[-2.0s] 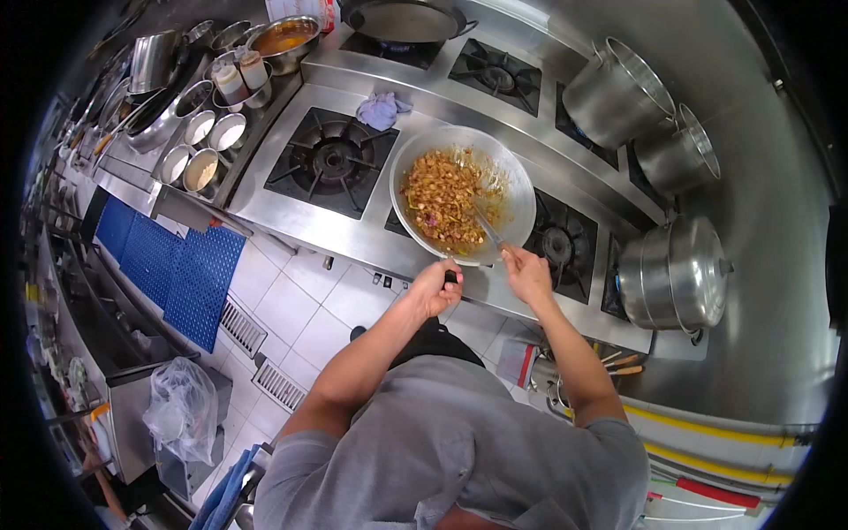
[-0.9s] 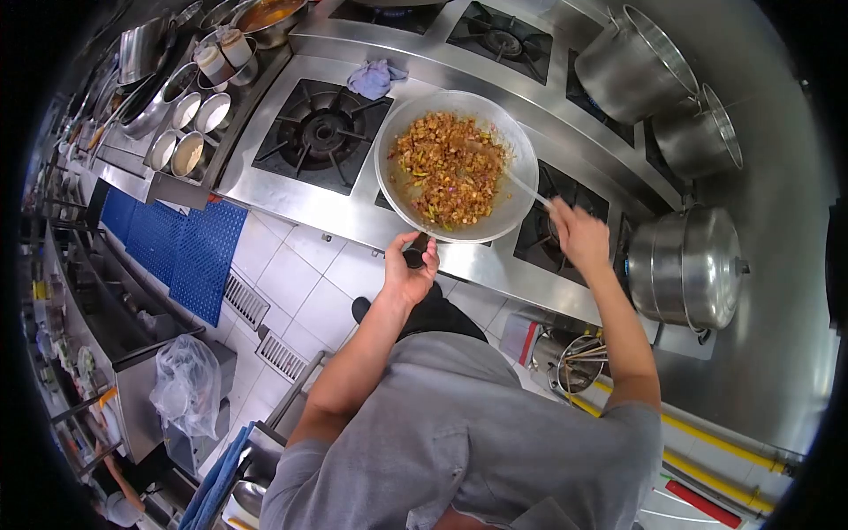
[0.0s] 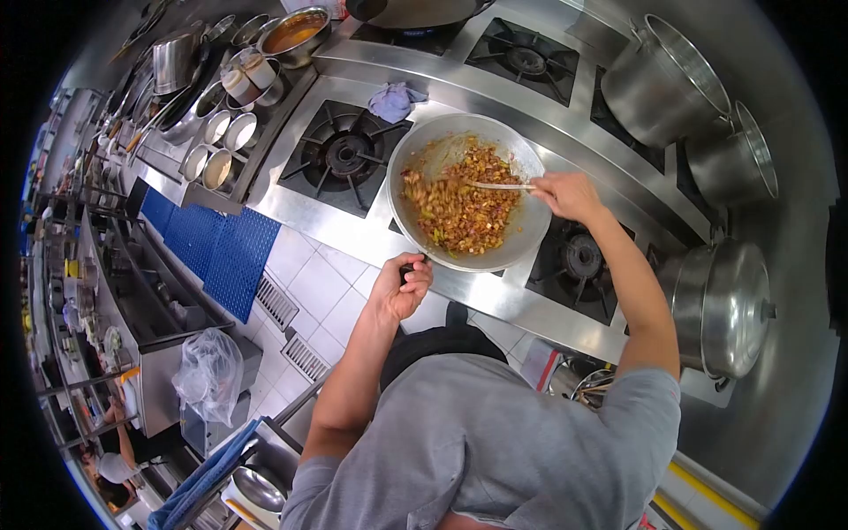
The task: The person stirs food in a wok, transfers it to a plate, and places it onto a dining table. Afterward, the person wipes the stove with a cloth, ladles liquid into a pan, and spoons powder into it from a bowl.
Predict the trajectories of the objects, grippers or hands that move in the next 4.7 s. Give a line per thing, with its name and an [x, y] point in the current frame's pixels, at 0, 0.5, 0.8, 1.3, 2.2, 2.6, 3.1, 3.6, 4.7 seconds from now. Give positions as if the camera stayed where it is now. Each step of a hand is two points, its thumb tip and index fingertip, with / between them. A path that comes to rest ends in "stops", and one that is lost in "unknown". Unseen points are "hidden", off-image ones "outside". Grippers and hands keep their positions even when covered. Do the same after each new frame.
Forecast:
silver wok with black handle: [469, 192] [463, 191] [458, 182] [445, 194] [455, 192] [457, 191] [460, 189] [457, 204] [465, 198]
large metal cooking spoon with wooden handle: [498, 185] [527, 214] [490, 225] [492, 217] [526, 209] [532, 256] [491, 249] [518, 227] [493, 241]
left hand: [419, 255]/[428, 262] [431, 260]/[429, 264] [428, 237]/[422, 243] [427, 265]/[421, 269] [418, 258]/[414, 262] [439, 266]/[434, 273] [439, 272]/[432, 276] [432, 279]/[425, 282] [445, 275]/[439, 281]
right hand: [540, 191]/[539, 184] [552, 231]/[556, 227] [519, 260]/[529, 255] [505, 240]/[513, 242] [553, 225]/[554, 212] [548, 284]/[553, 287] [503, 284]/[511, 278] [527, 243]/[534, 239] [507, 285]/[517, 273]

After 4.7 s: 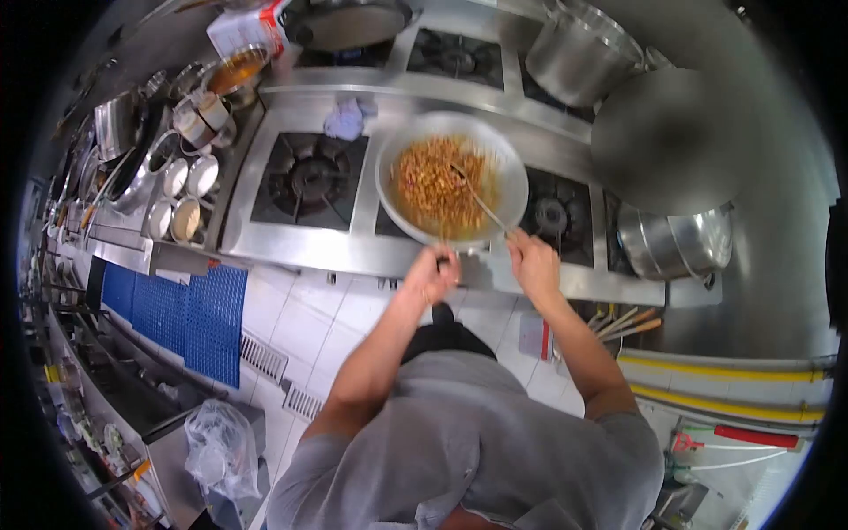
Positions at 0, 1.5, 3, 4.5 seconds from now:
large metal cooking spoon with wooden handle: [488, 211] [512, 222] [515, 213] [520, 207]
left hand: [453, 254]/[449, 260] [449, 252]/[446, 259] [453, 200]/[471, 160] [477, 206]/[493, 166]
right hand: [511, 244]/[516, 232] [529, 236]/[527, 235] [543, 253]/[543, 245] [551, 252]/[549, 247]

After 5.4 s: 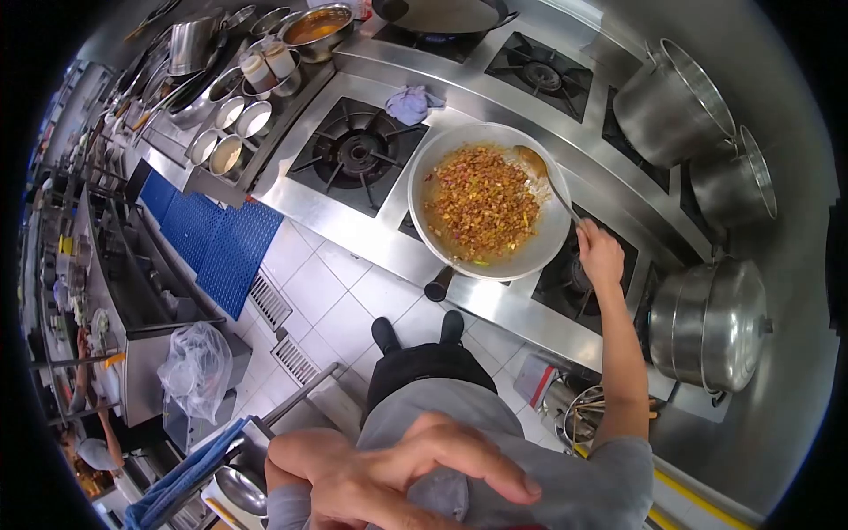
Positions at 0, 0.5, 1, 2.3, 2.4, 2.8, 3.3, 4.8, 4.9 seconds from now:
large metal cooking spoon with wooden handle: [560, 200] [566, 222] [493, 238] [559, 263] [550, 286] [600, 217] [598, 219] [511, 245] [510, 247]
left hand: outside [415, 270]/[408, 265] [457, 276]/[460, 281] [413, 276]/[422, 276] [416, 279]/[420, 274] [419, 274]/[420, 275] [421, 272]/[421, 277] [337, 248]/[362, 277] [277, 242]/[297, 252]
right hand: [582, 232]/[586, 223] [592, 266]/[597, 255] [538, 292]/[543, 289] [493, 310]/[503, 291] [491, 315]/[498, 298] [532, 276]/[542, 263] [528, 294]/[543, 282] [337, 190]/[349, 167] [243, 154]/[253, 135]

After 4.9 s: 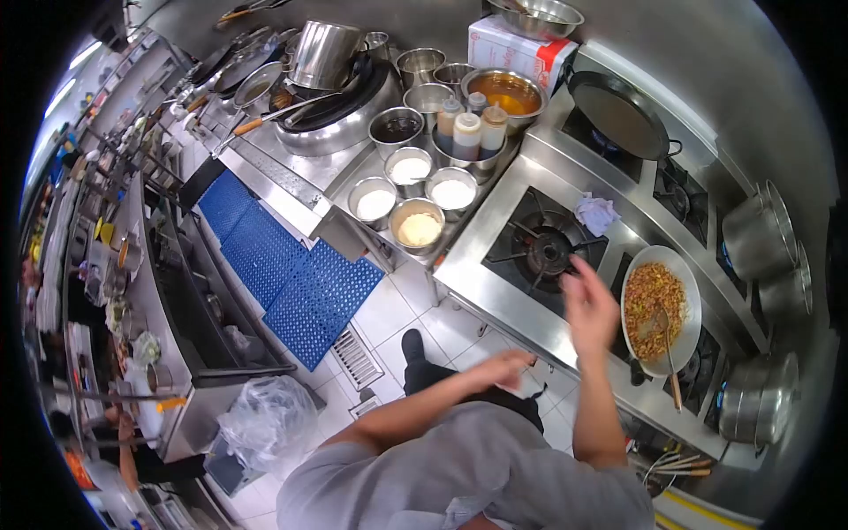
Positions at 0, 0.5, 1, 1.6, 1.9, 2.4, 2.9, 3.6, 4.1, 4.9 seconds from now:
small metal seasoning spoon: [420, 171] [420, 171] [428, 170] [471, 175] [608, 224] [603, 251] [430, 164] [426, 173] [515, 179] [484, 183]
left hand: [528, 355]/[529, 361] [298, 338]/[304, 346] [302, 356]/[306, 362] [327, 368]/[324, 359] [353, 332]/[352, 339] [370, 330]/[368, 334] [317, 352]/[319, 358] [317, 345]/[319, 351] [329, 336]/[329, 343] [334, 337]/[333, 342]
right hand: [572, 281]/[579, 260] [414, 172]/[416, 169] [446, 162]/[441, 165] [501, 183]/[492, 180] [645, 261]/[636, 252] [633, 276]/[629, 271] [441, 161]/[441, 161] [450, 169]/[442, 169] [559, 202]/[548, 197] [508, 195]/[505, 192]

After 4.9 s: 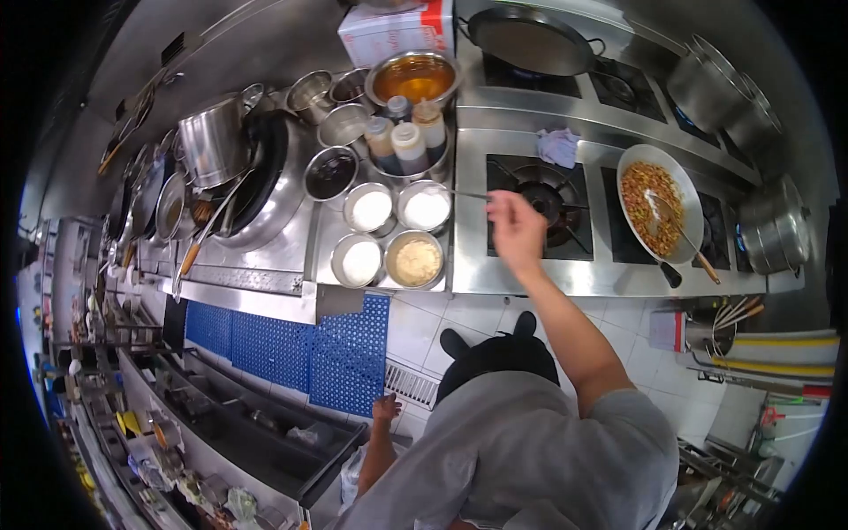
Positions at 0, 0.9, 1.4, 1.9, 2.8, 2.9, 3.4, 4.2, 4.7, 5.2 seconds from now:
large metal cooking spoon with wooden handle: [684, 236] [687, 233] [689, 207] [704, 243] [704, 241] [685, 255] [711, 228] [706, 222] [696, 217] [688, 231]
left hand: [394, 392]/[395, 396] [618, 296]/[618, 307] [676, 264]/[679, 268] [681, 268]/[680, 271] [674, 268]/[673, 272] [675, 270]/[673, 274] [677, 269]/[675, 271] [673, 256]/[670, 262] [654, 247]/[657, 254] [683, 250]/[682, 255]
right hand: [499, 199]/[492, 195] [700, 259]/[705, 254] [702, 228]/[702, 228] [713, 265]/[713, 269] [709, 265]/[712, 271] [691, 268]/[691, 271] [719, 253]/[724, 255] [717, 250]/[719, 246] [714, 232]/[715, 228] [701, 248]/[697, 249]

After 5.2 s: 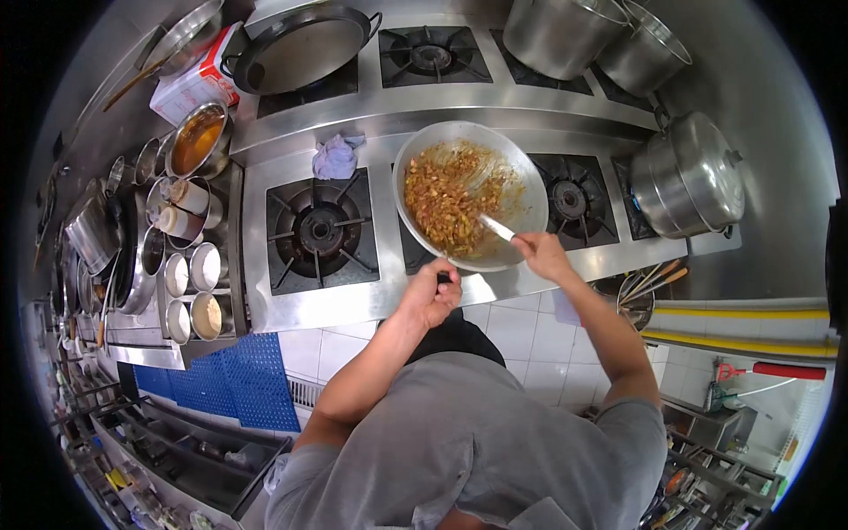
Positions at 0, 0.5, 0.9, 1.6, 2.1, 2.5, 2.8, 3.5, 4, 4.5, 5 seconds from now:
silver wok with black handle: [470, 196] [462, 205] [461, 206] [472, 204] [469, 202] [462, 198] [463, 198] [461, 204] [449, 199] stops
large metal cooking spoon with wooden handle: [493, 225] [517, 184] [508, 228] [521, 173] [543, 217] [495, 248] [514, 219] [554, 234] [489, 246] [527, 195] [515, 237]
left hand: [452, 266]/[449, 273] [440, 284]/[435, 288] [427, 285]/[426, 288] [441, 287]/[437, 292] [446, 289]/[442, 294] [450, 280]/[445, 286] [450, 281]/[445, 287] [453, 291]/[450, 297] [449, 284]/[446, 293] stops
right hand: [516, 244]/[516, 244] [539, 207]/[544, 198] [549, 237]/[548, 225] [551, 192]/[554, 183] [572, 242]/[577, 238] [513, 270]/[515, 271] [540, 252]/[545, 244] [573, 265]/[579, 262] [496, 259]/[502, 263] [548, 226]/[556, 221] [538, 266]/[548, 265]

